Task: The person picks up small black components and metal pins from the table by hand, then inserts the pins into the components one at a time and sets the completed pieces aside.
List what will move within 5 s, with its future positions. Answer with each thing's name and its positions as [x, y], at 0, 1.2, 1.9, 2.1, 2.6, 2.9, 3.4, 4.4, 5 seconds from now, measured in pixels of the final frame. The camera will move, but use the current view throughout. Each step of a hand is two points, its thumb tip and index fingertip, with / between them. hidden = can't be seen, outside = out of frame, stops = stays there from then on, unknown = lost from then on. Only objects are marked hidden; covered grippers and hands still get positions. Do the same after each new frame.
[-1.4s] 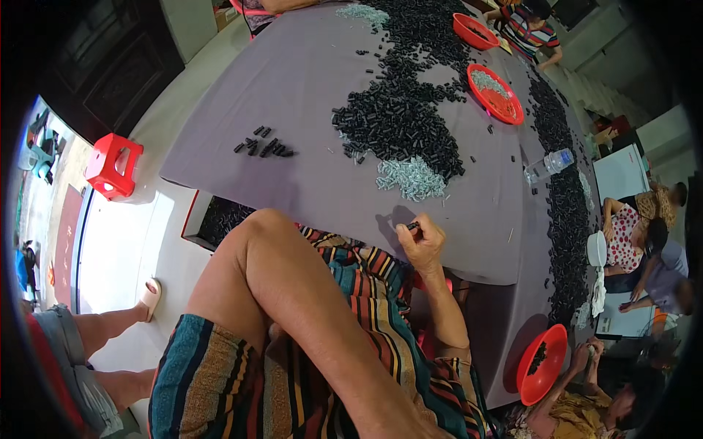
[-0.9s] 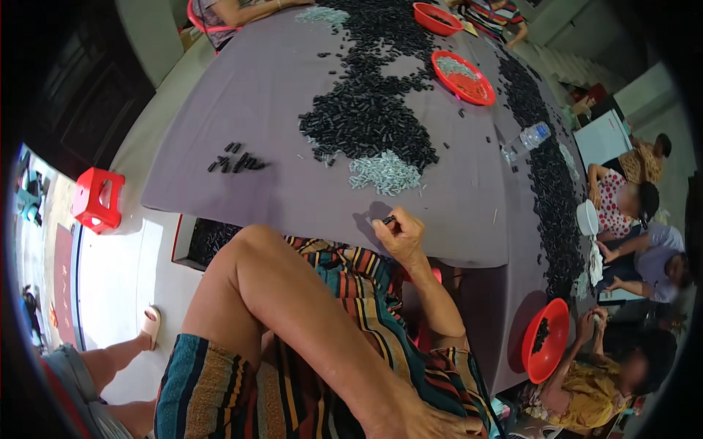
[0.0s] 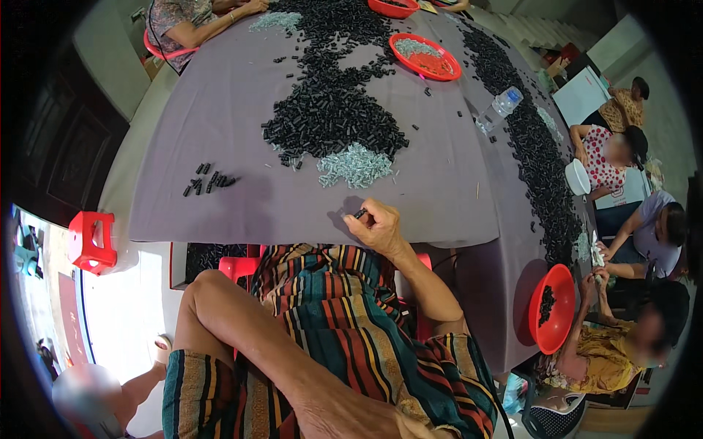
small black cylindrical component: [360, 214] [353, 214] [371, 201] [362, 207] [360, 208] [352, 211] [351, 212] hidden hidden
right hand: [346, 214]/[366, 217] [342, 215]/[363, 218] [361, 203]/[364, 206] [353, 208]/[355, 211] [348, 205]/[349, 204] [339, 210]/[340, 206] [338, 209]/[340, 204] [338, 253]/[337, 256] [342, 237]/[345, 234]

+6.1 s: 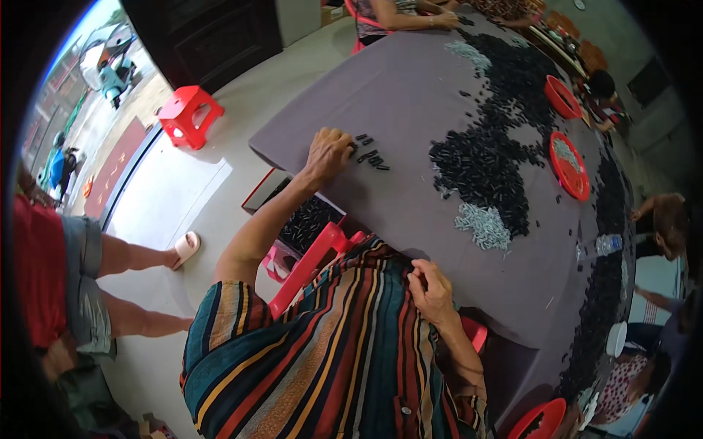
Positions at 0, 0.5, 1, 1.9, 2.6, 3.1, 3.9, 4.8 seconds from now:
left hand: [350, 145]/[350, 140] [417, 173]/[417, 167] [442, 199]/[448, 192] [463, 184]/[467, 181] [459, 193]/[456, 193] [463, 248]/[465, 251] [459, 257]/[462, 261] [453, 275]/[452, 276]
right hand: [414, 271]/[417, 260] [421, 268]/[423, 264] [417, 268]/[419, 264] [416, 267]/[417, 264] [491, 251]/[495, 248] [505, 254]/[508, 253] [470, 258]/[470, 254] [448, 200]/[449, 192]

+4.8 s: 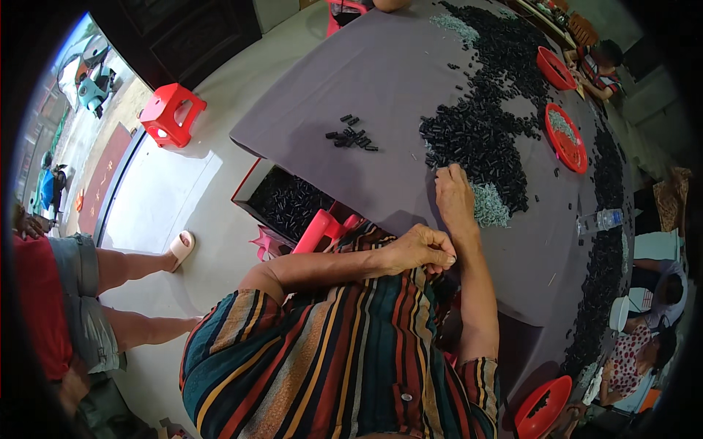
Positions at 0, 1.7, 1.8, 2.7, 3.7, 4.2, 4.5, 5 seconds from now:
left hand: [452, 256]/[450, 257] [455, 241]/[455, 240] [455, 241]/[456, 240] [439, 246]/[439, 248] [359, 141]/[353, 137] [405, 144]/[409, 139] [453, 149]/[454, 141] [455, 177]/[449, 173]
right hand: [441, 177]/[441, 169] [463, 241]/[465, 237] [463, 241]/[465, 238] [436, 241]/[452, 253] [484, 223]/[486, 222] [480, 222]/[484, 220] [483, 224]/[485, 221] [490, 221]/[491, 218]

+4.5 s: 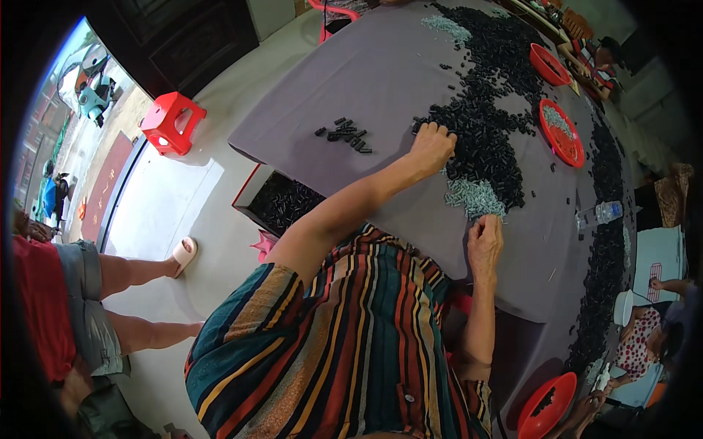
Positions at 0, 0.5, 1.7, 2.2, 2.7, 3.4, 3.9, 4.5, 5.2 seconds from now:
small black cylindrical component: hidden hidden [451, 204] [451, 206] [445, 186] [463, 225] [459, 229] stops
left hand: [447, 149]/[449, 141] [450, 176]/[443, 172] [450, 205]/[448, 199] [449, 208]/[448, 203] [444, 188]/[445, 182] [460, 224]/[462, 223] [458, 230]/[457, 230] stops
right hand: [480, 222]/[482, 219] [487, 219]/[487, 216] [488, 219]/[492, 216] [470, 214]/[472, 210] [480, 211]/[482, 205] [472, 225]/[473, 219] [512, 217]/[513, 213] [506, 204]/[510, 203] [525, 213]/[525, 206]

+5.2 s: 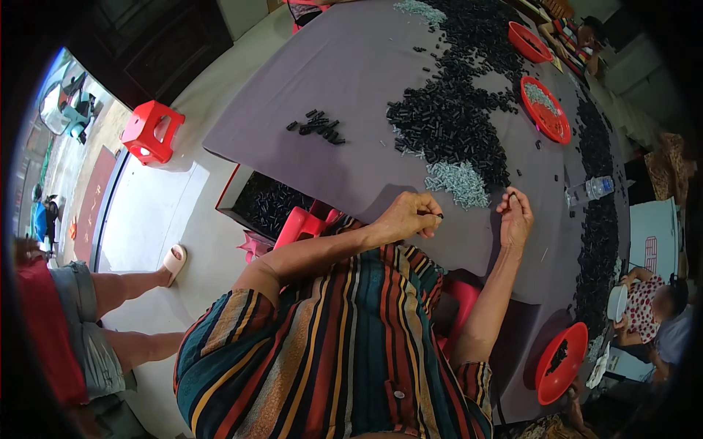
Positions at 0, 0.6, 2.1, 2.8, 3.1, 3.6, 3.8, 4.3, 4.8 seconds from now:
small black cylindrical component: [439, 215] [449, 215] [448, 210] [447, 206] [443, 205] [414, 175] [404, 165] [382, 143] hidden
small metal pin: hidden [478, 207] [452, 210] hidden hidden hidden hidden hidden hidden
left hand: [438, 216]/[437, 216] [447, 216]/[447, 215] [444, 212]/[442, 212] [441, 207]/[440, 207] [435, 206]/[434, 207] [427, 211]/[424, 214] [428, 212]/[425, 215] [380, 144]/[378, 143] [352, 130]/[350, 124]
right hand: [513, 193]/[512, 186] [482, 204]/[479, 197] [454, 209]/[455, 206] [450, 209]/[456, 195] [436, 210]/[455, 202] [419, 210]/[435, 218] [417, 209]/[435, 219] [496, 208]/[497, 200] [497, 204]/[501, 206]

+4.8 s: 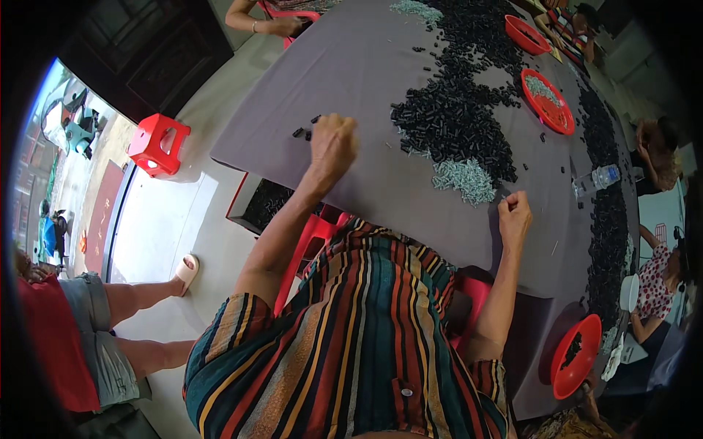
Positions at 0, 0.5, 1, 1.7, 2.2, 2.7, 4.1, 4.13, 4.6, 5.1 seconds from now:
small black cylindrical component: hidden hidden hidden [439, 179] [444, 184] [488, 188] hidden hidden [461, 195] [465, 205]
small metal pin: hidden hidden hidden hidden hidden hidden hidden hidden [467, 191] [472, 204]
left hand: [355, 133]/[353, 127] [435, 153]/[436, 150] [436, 154]/[438, 148] [437, 178]/[436, 176] [442, 182]/[442, 182] [480, 182]/[475, 185] [469, 166]/[465, 163] [468, 168]/[465, 165] [460, 197]/[459, 192] [464, 208]/[462, 204]
right hand: [504, 199]/[508, 200] [509, 197]/[508, 187] [508, 193]/[508, 190] [512, 192]/[510, 186] [511, 192]/[514, 185] [496, 190]/[499, 184] [500, 188]/[499, 188] [499, 188]/[498, 187] [473, 188]/[472, 186] [477, 202]/[476, 197]

